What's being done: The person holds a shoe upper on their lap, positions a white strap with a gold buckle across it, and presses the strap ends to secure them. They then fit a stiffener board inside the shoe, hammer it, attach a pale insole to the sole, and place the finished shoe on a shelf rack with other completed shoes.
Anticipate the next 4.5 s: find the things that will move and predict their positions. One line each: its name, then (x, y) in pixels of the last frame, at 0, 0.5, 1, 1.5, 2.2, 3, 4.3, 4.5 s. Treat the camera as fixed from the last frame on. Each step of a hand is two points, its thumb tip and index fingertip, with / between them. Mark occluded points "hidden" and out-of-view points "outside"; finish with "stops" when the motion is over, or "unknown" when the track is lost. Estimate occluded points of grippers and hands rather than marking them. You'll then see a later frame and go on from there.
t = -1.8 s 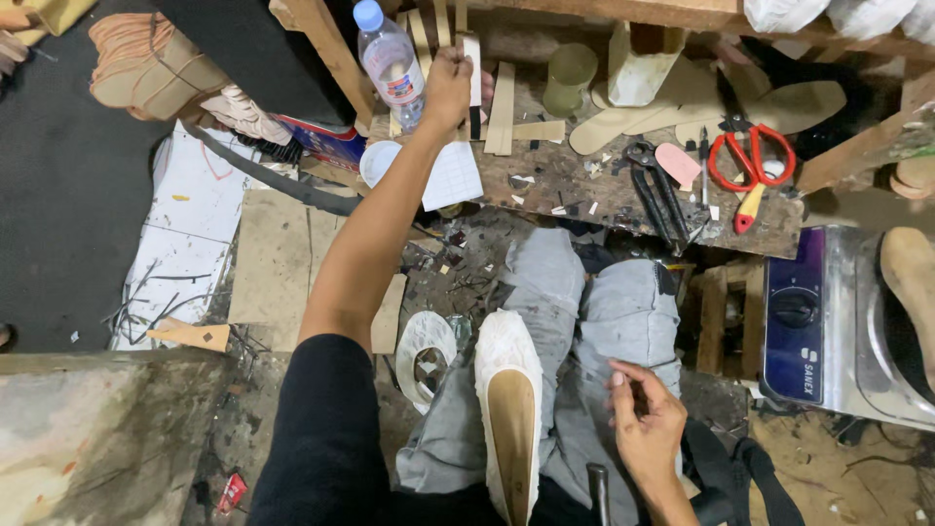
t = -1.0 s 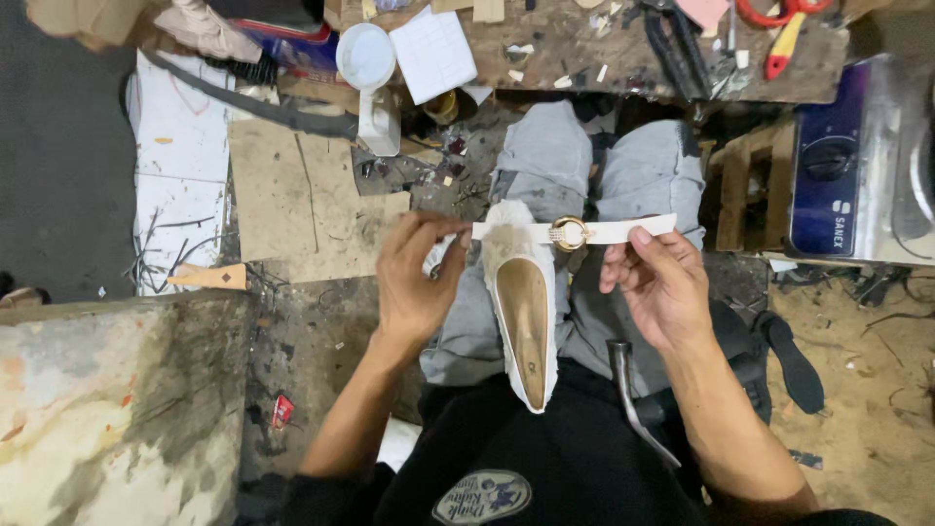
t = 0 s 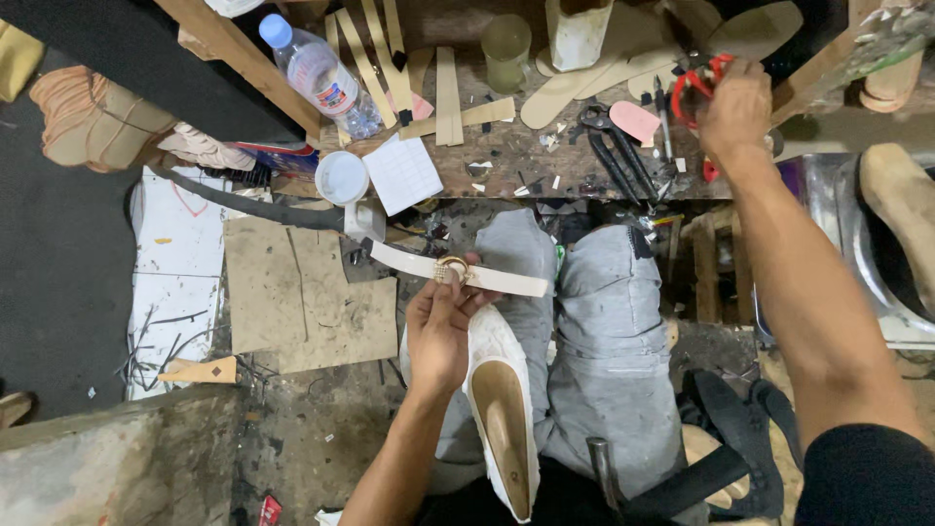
white strap with gold buckle: (450, 270) (457, 254) (473, 283) (479, 279) (434, 258) (472, 314) (510, 452) (507, 444)
red-handled scissors: (695, 80) (624, 337) (584, 376) (590, 366) (724, 136) (676, 138) hidden hidden
left hand: (445, 276)/(468, 265) (459, 267)/(486, 261) (473, 294)/(505, 271) (479, 288)/(511, 270) (446, 266)/(449, 239) (495, 324)/(468, 280) (450, 462)/(456, 465) (462, 449)/(464, 448)
right hand: (703, 101)/(725, 66) (637, 341)/(609, 347) (589, 403)/(568, 343) (595, 387)/(589, 369) (696, 151)/(702, 143) (549, 323)/(541, 301) (553, 442)/(551, 445) (538, 436)/(539, 433)

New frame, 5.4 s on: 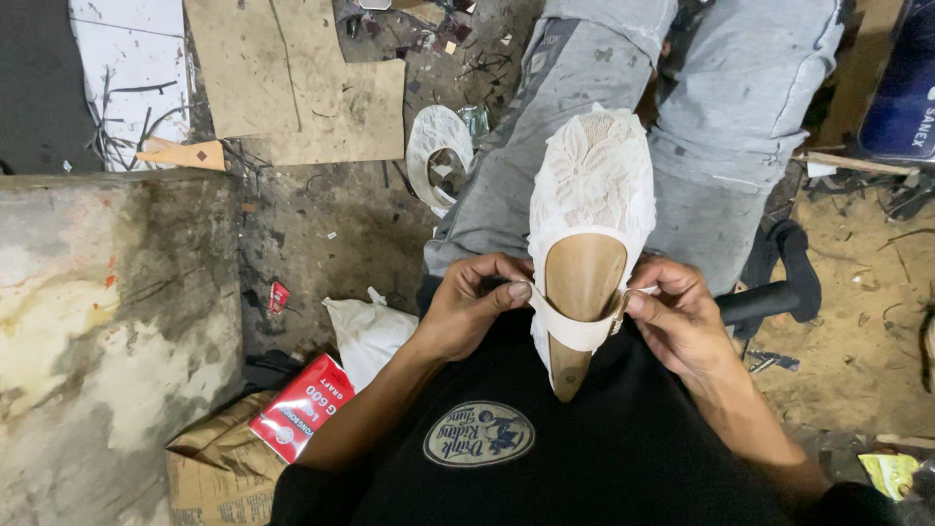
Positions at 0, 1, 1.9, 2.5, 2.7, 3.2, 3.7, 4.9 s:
white lace shoe on a last: (587, 251) (493, 280) (490, 295) (461, 321) (468, 320) (753, 105) (726, 43) (678, 42)
white strap with gold buckle: (581, 333) (507, 353) (499, 360) (489, 395) (484, 394) (567, 244) (683, 31) (658, 24)
left hand: (521, 288)/(523, 287) (500, 290)/(515, 275) (515, 294)/(523, 288) (554, 320)/(557, 318) (546, 321)/(548, 320) (595, 109)/(584, 99) (665, 88)/(662, 62) (652, 96)/(628, 74)
right hand: (630, 300)/(632, 295) (594, 333)/(603, 333) (583, 331)/(582, 327) (669, 393)/(603, 361) (620, 346)/(596, 335) (881, 170)/(903, 162) (697, 44)/(709, 0) (679, 44)/(678, 28)

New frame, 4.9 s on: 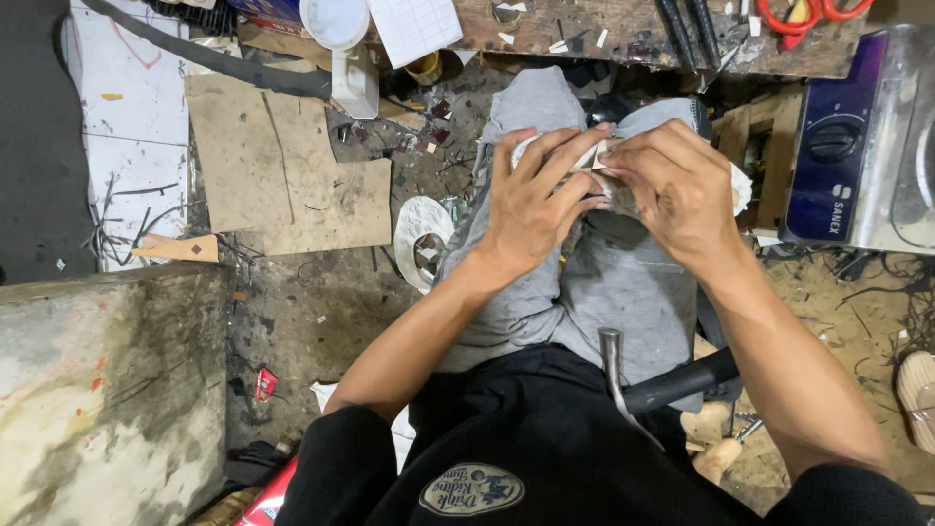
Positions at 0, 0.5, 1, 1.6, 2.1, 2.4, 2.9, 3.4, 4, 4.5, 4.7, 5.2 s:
white lace shoe on a last: (614, 175) (617, 167) (614, 171) (611, 171) (611, 172) (610, 172) (605, 171) (636, 179) (635, 182) (633, 188) stops
white strap with gold buckle: (599, 155) (613, 145) (612, 143) (612, 149) (612, 152) (610, 153) (608, 166) (606, 166) (606, 163) (615, 172) stops
red-handled scissors: (808, 10) (808, 10) (808, 10) (808, 10) (808, 10) (808, 10) (808, 10) outside (851, 97) (719, 199) (707, 189) (706, 192)
left hand: (602, 205)/(580, 189) (606, 184)/(598, 166) (591, 195)/(610, 129) (601, 204)/(606, 133) (611, 202)/(602, 133) (606, 183)/(597, 138) (601, 185)/(593, 143) (606, 189)/(588, 139) (607, 185)/(586, 134) (619, 194)/(600, 140) stops
right hand: (617, 169)/(613, 160) (599, 203)/(625, 163) (617, 185)/(622, 167) (614, 178)/(620, 164) (613, 168)/(624, 152) (609, 171)/(617, 156) (613, 189)/(611, 155) outside (800, 112)/(823, 129) (709, 246)/(767, 189) (696, 235)/(755, 186) (695, 225)/(745, 195)

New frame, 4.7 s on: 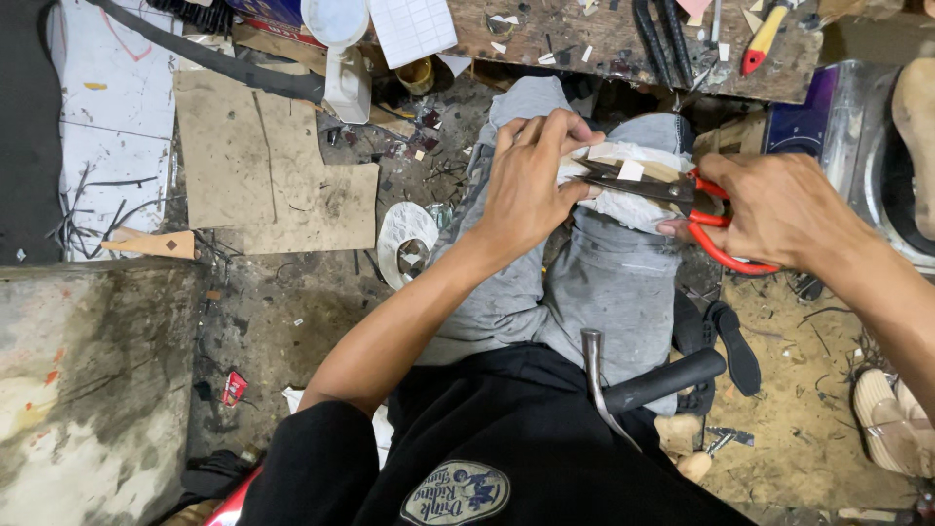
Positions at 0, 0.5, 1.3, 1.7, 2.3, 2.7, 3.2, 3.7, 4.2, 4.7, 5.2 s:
white lace shoe on a last: (606, 183) (605, 183) (620, 178) (599, 176) (599, 185) (596, 170) (598, 165) (605, 181) (607, 174) (616, 185) (607, 178)
red-handled scissors: (679, 193) (678, 195) (753, 16) outside stops
black-handled cobbler's hammer: (641, 389) (641, 389) (641, 389) (641, 389) (641, 389) (641, 389) (641, 389) (641, 389) (641, 389) (675, 313) (705, 296)
left hand: (592, 189)/(579, 136) (592, 189)/(578, 135) (590, 186)/(575, 137) (590, 189)/(579, 138) (583, 196)/(577, 149) (587, 191)/(591, 137) (582, 189)/(590, 135) (587, 195)/(579, 169) (583, 192)/(583, 139) (565, 135)/(556, 126) (542, 118)/(539, 136)
right hand: (669, 237)/(723, 194) (668, 228)/(714, 203) (750, 13)/(749, 13) (603, 177)/(605, 163) (597, 173)/(621, 133) (604, 169)/(605, 151) (619, 197)/(600, 165) (603, 172)/(607, 144) (653, 174)/(678, 150) (646, 333)/(663, 308) (634, 276)/(648, 257)

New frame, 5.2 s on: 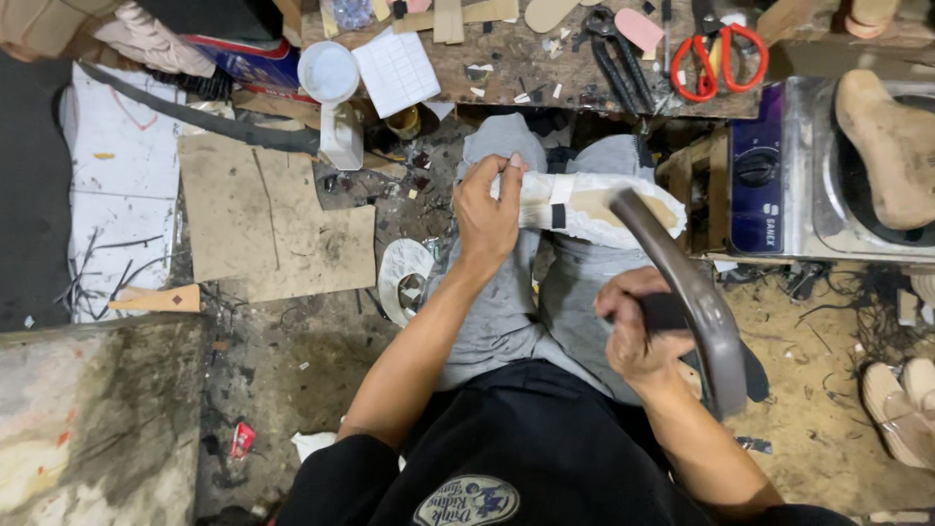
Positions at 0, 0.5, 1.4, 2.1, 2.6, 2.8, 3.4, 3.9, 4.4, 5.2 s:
white lace shoe on a last: (581, 206) (584, 204) (580, 208) (568, 246) (560, 286) (540, 313) (518, 218) (511, 214) (511, 214) (539, 212)
white strap with gold buckle: (560, 203) (559, 209) (558, 202) (562, 230) (573, 276) (551, 299) (504, 217) (496, 205) (494, 204) (537, 231)
black-handled cobbler's hammer: (675, 304) (610, 265) (638, 293) (626, 402) stops
left hand: (517, 158)/(516, 173) (510, 154)/(515, 166) (506, 158)/(511, 170) (508, 279)/(521, 225) (501, 328)/(505, 240) (472, 244)/(540, 267) (464, 202)/(532, 210) (496, 206)/(532, 207) (479, 204)/(533, 205) (491, 232)/(536, 204)
right hand: (613, 292)/(624, 274) (585, 272)/(591, 264) (597, 289)/(603, 271) (666, 324)/(689, 318) (613, 294)/(601, 237) (605, 293)/(574, 246) (582, 246)/(596, 207) stops

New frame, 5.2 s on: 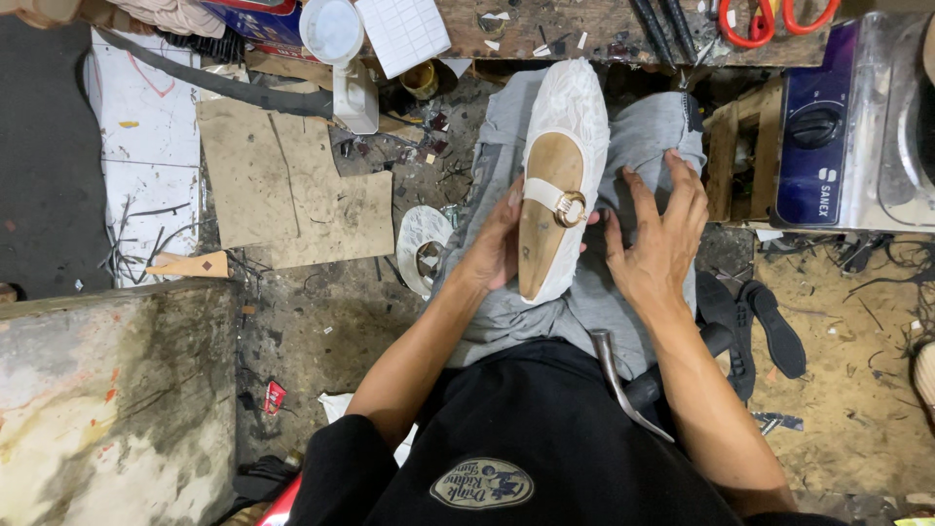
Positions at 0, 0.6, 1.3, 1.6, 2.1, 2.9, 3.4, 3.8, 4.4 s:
white lace shoe on a last: (561, 181) (569, 183) (568, 186) (568, 183) (532, 188) stops
white strap with gold buckle: (558, 202) (569, 220) (568, 228) (568, 223) (524, 210) stops
left hand: (507, 203)/(559, 171) (501, 202)/(545, 178) (499, 199)/(545, 178) (504, 201)/(543, 173) (476, 182)/(553, 180) stops

